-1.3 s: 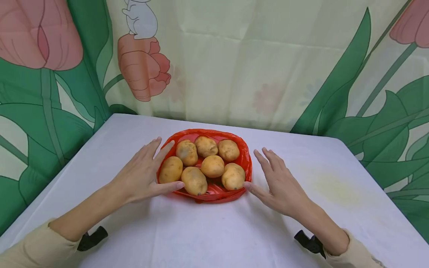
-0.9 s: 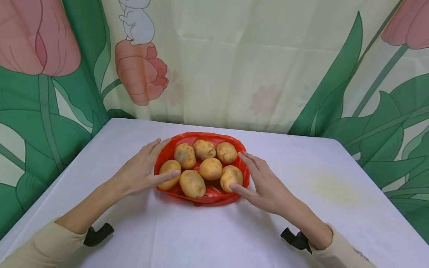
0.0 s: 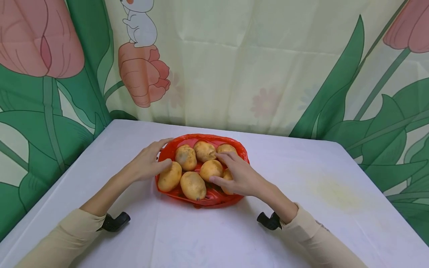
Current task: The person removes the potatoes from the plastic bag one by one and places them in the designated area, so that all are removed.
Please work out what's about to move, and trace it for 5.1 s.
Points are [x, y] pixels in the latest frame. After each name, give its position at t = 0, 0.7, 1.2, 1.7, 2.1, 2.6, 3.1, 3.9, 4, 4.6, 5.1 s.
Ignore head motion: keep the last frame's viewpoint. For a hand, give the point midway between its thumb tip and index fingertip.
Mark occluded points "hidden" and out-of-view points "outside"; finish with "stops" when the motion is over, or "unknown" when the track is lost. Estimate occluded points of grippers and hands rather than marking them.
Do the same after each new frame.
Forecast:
yellow potato: [211, 170] [211, 171] [210, 172] [211, 170] [216, 166] [230, 167] [248, 163] [262, 161] [262, 161] [260, 162] [261, 165]
left hand: [173, 150] [174, 148] [172, 152] [173, 152] [173, 152] [172, 152] [171, 152] [167, 153] stops
right hand: [215, 168] [208, 170] [209, 172] [210, 171] [216, 169] [231, 168] [251, 164] [264, 162] [264, 162] [262, 162] [261, 163]

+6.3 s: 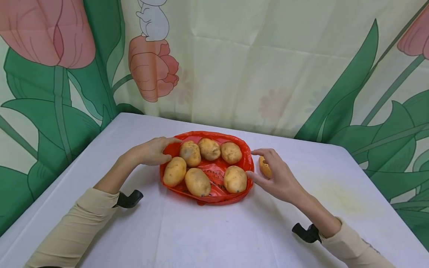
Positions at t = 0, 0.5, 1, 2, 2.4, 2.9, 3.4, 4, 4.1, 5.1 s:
yellow potato: [235, 179] [235, 179] [235, 179] [235, 180] [234, 181] [235, 180] [242, 175] [259, 167] [263, 166] [290, 162]
right hand: [252, 165] [241, 171] [235, 177] [233, 181] [232, 182] [233, 182] [241, 177] [260, 170] [263, 169] [290, 163]

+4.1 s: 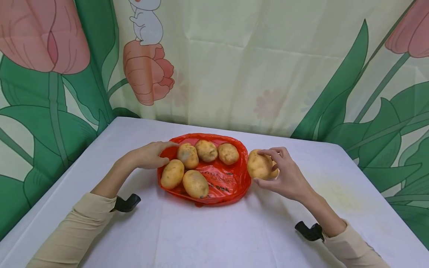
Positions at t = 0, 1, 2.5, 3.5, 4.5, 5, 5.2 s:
yellow potato: [259, 165] [286, 160] [291, 168] stops
right hand: [259, 168] [286, 162] [291, 169] [289, 167] [260, 156] [245, 155] [241, 155]

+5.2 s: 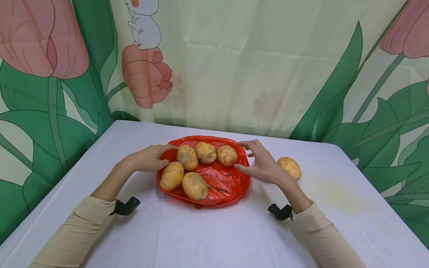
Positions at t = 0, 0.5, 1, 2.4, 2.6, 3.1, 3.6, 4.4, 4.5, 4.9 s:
yellow potato: [227, 156] [227, 156] [227, 156] [226, 157] [226, 158] [227, 158] [232, 159] [254, 157] [256, 157] [265, 158]
right hand: [239, 156] [230, 156] [227, 155] [226, 160] [226, 160] [227, 159] [234, 161] [256, 161] [259, 161] [268, 160]

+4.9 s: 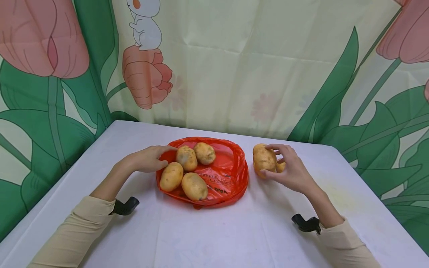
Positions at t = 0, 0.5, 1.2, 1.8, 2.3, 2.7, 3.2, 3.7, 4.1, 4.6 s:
yellow potato: [264, 159] [278, 157] [295, 156] [307, 160] [314, 162] [314, 167] [312, 174] stops
right hand: [267, 161] [281, 160] [298, 158] [311, 161] [318, 163] [317, 168] [313, 174] [312, 174] [311, 168] [301, 163]

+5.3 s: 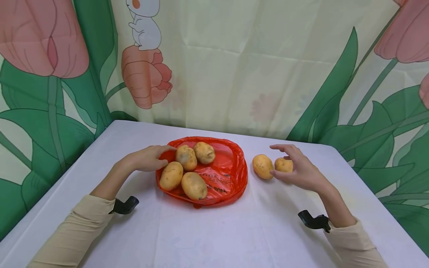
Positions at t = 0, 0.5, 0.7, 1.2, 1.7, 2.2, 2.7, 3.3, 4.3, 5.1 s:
yellow potato: [194, 186] [194, 186] [194, 186] [194, 186] [194, 186] [194, 186] [194, 186] [194, 186] [194, 189] [206, 184]
right hand: [274, 161] [257, 167] [250, 168] [235, 171] [221, 174] [206, 180] [200, 183] [194, 187] [194, 190] [205, 188]

